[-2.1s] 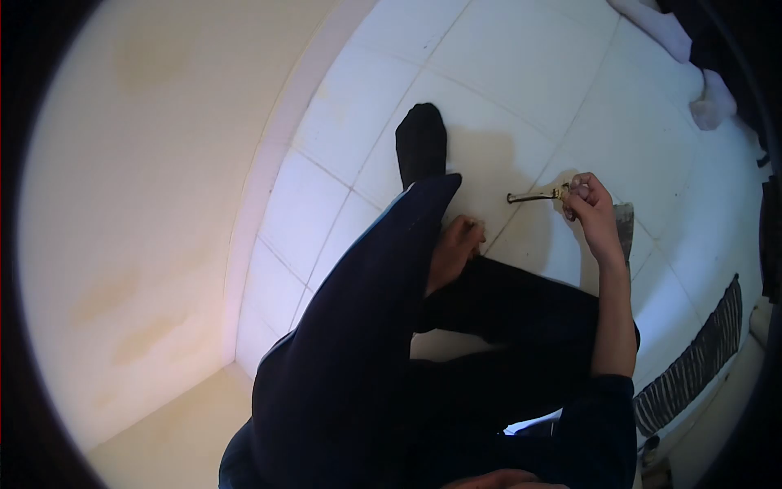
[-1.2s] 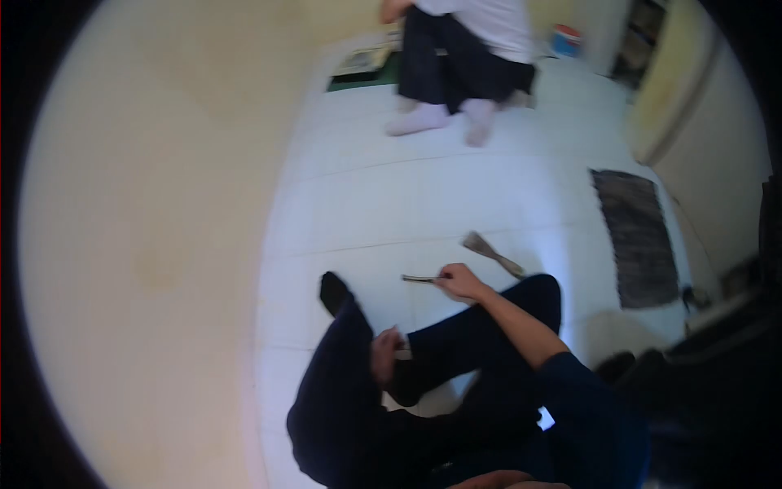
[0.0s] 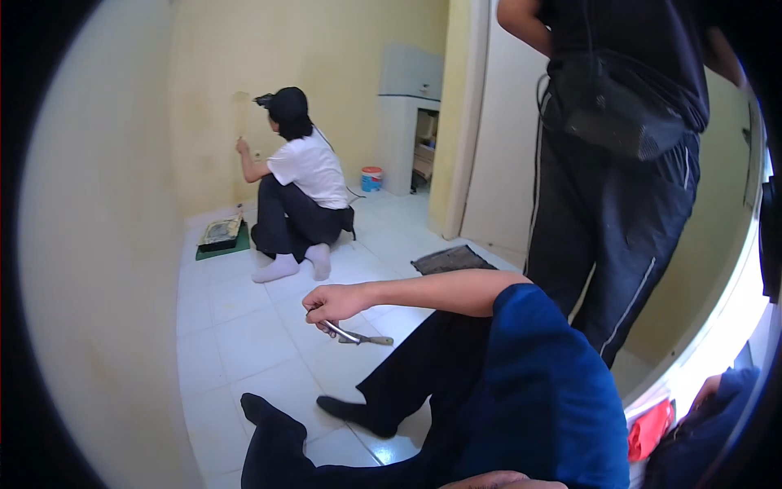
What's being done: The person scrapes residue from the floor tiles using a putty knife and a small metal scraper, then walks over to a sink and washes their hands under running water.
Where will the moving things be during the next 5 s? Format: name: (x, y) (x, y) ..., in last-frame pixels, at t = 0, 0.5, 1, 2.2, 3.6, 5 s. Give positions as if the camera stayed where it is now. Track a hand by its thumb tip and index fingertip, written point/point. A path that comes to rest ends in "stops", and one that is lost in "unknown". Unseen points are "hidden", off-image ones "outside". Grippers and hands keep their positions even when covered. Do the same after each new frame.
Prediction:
small metal scraper: (341, 331) (330, 366) (347, 372) (325, 369) hidden (367, 185)
left hand: (320, 400)/(317, 405) (318, 405)/(312, 407) (307, 408)/(298, 409) (285, 424)/(275, 434) (329, 11)/(311, 34) (321, 161)/(300, 169)
right hand: (312, 321)/(321, 321) (349, 366)/(343, 358) (345, 357)/(346, 356) (330, 347)/(316, 347) outside (503, 68)/(495, 70)

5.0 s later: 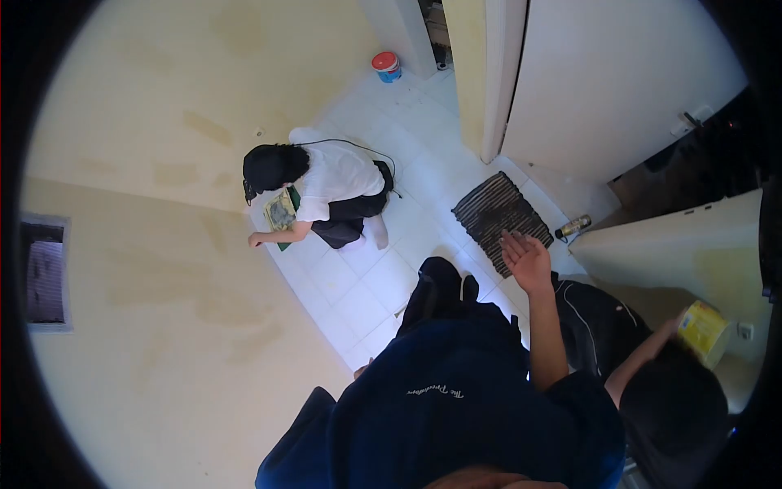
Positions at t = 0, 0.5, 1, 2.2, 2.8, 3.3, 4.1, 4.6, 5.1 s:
left hand: (379, 363)/(374, 370) (388, 256)/(388, 269) (377, 197)/(378, 208) (379, 2)/(381, 7) outside outside outside outside outside
right hand: (528, 237)/(516, 234) (501, 154)/(494, 155) (421, 34)/(416, 37) outside outside outside outside outside outside

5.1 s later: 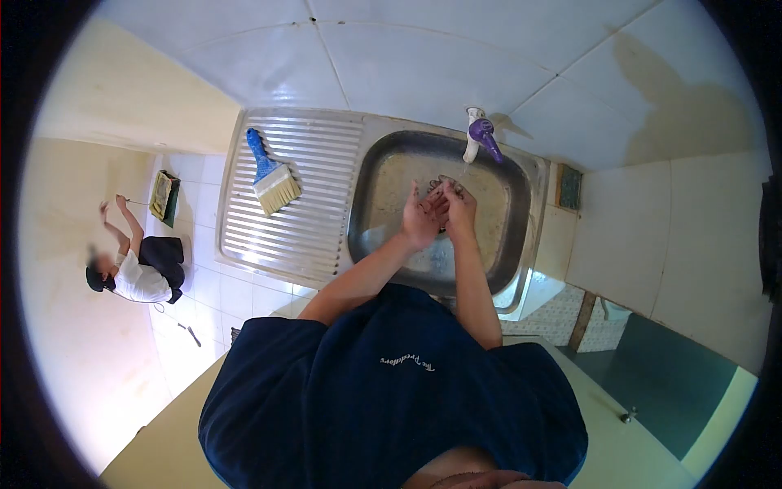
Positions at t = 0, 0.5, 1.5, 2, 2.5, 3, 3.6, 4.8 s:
left hand: (412, 180)/(448, 184) (406, 180)/(446, 184) (449, 199)/(455, 197) (453, 205)/(448, 182) (388, 166)/(429, 165) (400, 169)/(440, 169) (437, 185)/(441, 173) (440, 181)/(456, 180)
right hand: (449, 181)/(441, 181) (445, 181)/(438, 180) (457, 176)/(448, 181) (479, 183)/(440, 173) (490, 192)/(458, 182) (454, 186)/(445, 191) (449, 186)/(444, 193) (451, 184)/(443, 180)

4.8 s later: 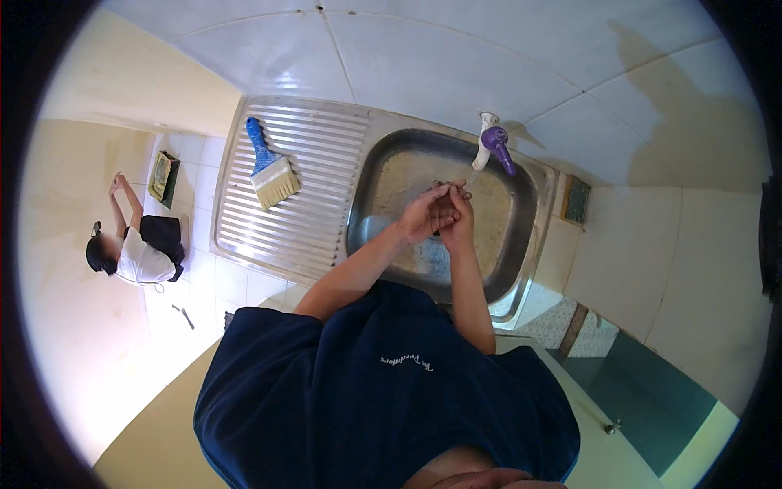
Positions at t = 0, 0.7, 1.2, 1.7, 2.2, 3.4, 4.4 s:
right hand: (456, 189)/(449, 184) (456, 191)/(455, 185) (458, 192)/(457, 191) (461, 192)/(462, 189) stops

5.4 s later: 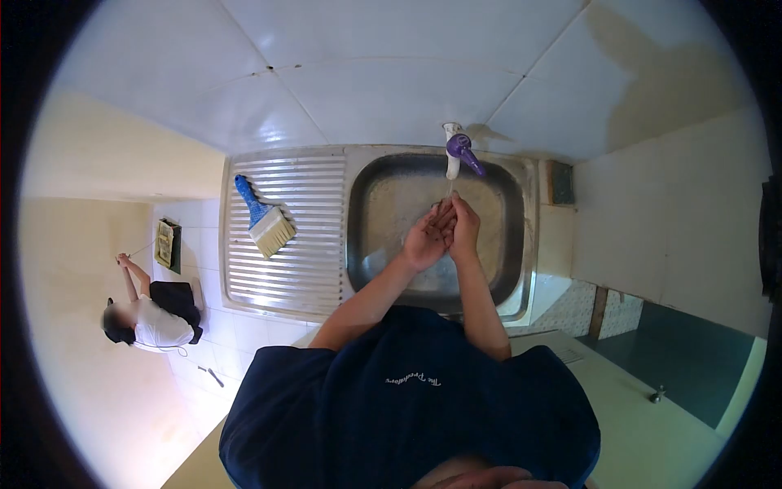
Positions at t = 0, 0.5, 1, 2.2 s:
left hand: (432, 207)/(449, 200) (413, 209)/(436, 200) (438, 221)/(448, 211) (439, 207)/(443, 202)
right hand: (458, 196)/(448, 202) (486, 214)/(447, 201) (493, 236)/(457, 205) (447, 211)/(444, 206)

